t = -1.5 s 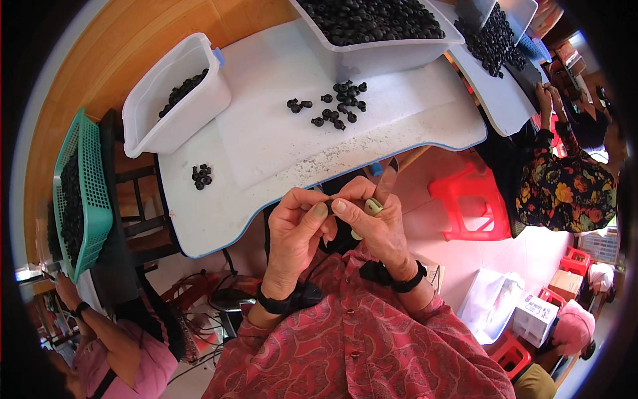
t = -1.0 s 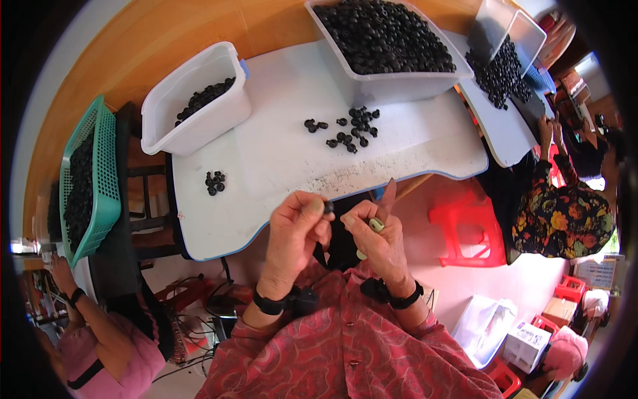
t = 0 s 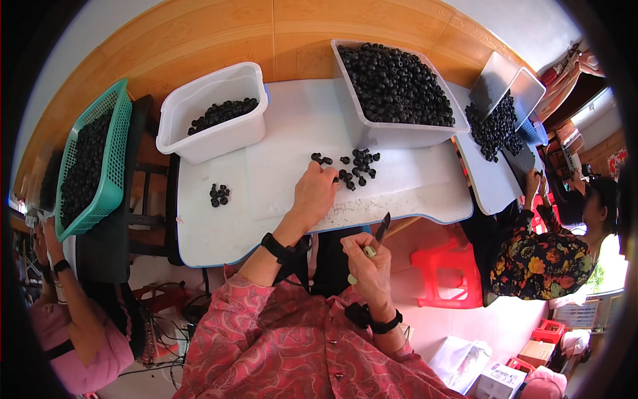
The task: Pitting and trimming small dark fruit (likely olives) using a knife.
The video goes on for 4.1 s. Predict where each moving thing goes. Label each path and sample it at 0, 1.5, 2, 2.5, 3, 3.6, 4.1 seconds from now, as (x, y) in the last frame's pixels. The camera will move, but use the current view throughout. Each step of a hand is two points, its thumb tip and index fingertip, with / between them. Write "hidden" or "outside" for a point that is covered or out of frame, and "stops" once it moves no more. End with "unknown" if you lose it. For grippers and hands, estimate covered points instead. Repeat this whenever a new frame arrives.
small knife with pale green handle: (375, 243) (379, 251) (343, 259) (343, 260) (355, 241) (378, 248) (341, 262)
small dark round fruit: (336, 180) (340, 244) (344, 248) (345, 248) (342, 258) (340, 250) (337, 250)
left hand: (335, 185)/(335, 175) (331, 245)/(337, 235) (330, 251)/(335, 241) (331, 254)/(334, 244) (332, 260)/(334, 253) (330, 254)/(332, 247) (325, 253)/(328, 246)
right hand: (349, 242)/(346, 244) (354, 246)/(350, 245) (334, 260)/(342, 235) (335, 261)/(343, 234) (354, 243)/(355, 232) (348, 249)/(345, 252) (339, 259)/(336, 239)

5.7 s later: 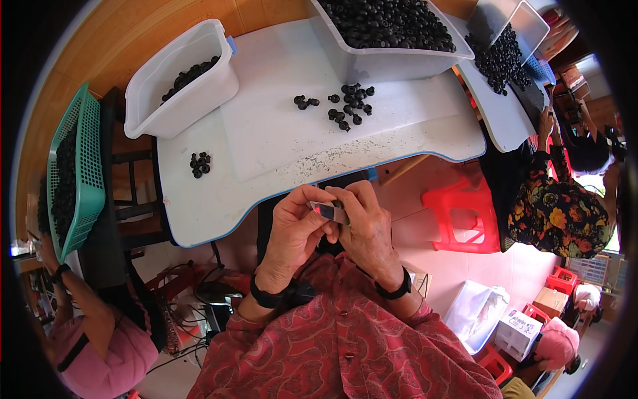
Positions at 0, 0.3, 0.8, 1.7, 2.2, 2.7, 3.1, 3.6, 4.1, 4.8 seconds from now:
small knife with pale green handle: (340, 214) (340, 215) (376, 198) (341, 215) (336, 217) (335, 216) (332, 214) (335, 211) (367, 198) (360, 200)
small dark round fruit: (336, 204) (336, 204) (333, 205) (328, 203) (328, 205) (328, 204) (328, 204) (328, 200) (325, 199) (317, 189)
left hand: (323, 210)/(327, 201) (323, 209)/(327, 202) (322, 207)/(325, 200) (313, 204)/(318, 200) (312, 206)/(317, 204) (311, 201)/(316, 200) (311, 201)/(316, 199) (313, 202)/(319, 197) (313, 198)/(321, 193) (305, 187)/(309, 184)
right hand: (335, 213)/(334, 190) (337, 213)/(335, 190) (344, 200)/(340, 193) (340, 211)/(333, 188) (337, 211)/(331, 188) (338, 211)/(332, 188) (340, 211)/(332, 188) (342, 208)/(330, 189) (341, 200)/(336, 186) (326, 201)/(331, 199)

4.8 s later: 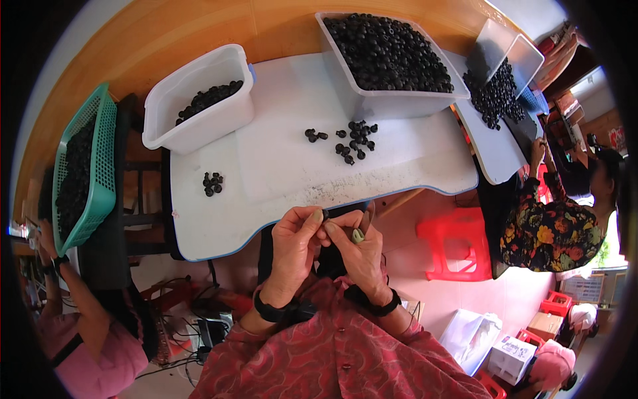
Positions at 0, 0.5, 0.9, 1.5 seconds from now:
small knife with pale green handle: (363, 226) (371, 224) (375, 222) (377, 219)
left hand: (315, 212)/(318, 210) (197, 105)/(205, 104) (337, 161)/(337, 153) (356, 169)/(346, 155)
right hand: (333, 226)/(337, 225) (341, 223)/(343, 223) (346, 218)/(348, 219) (347, 217)/(348, 219)

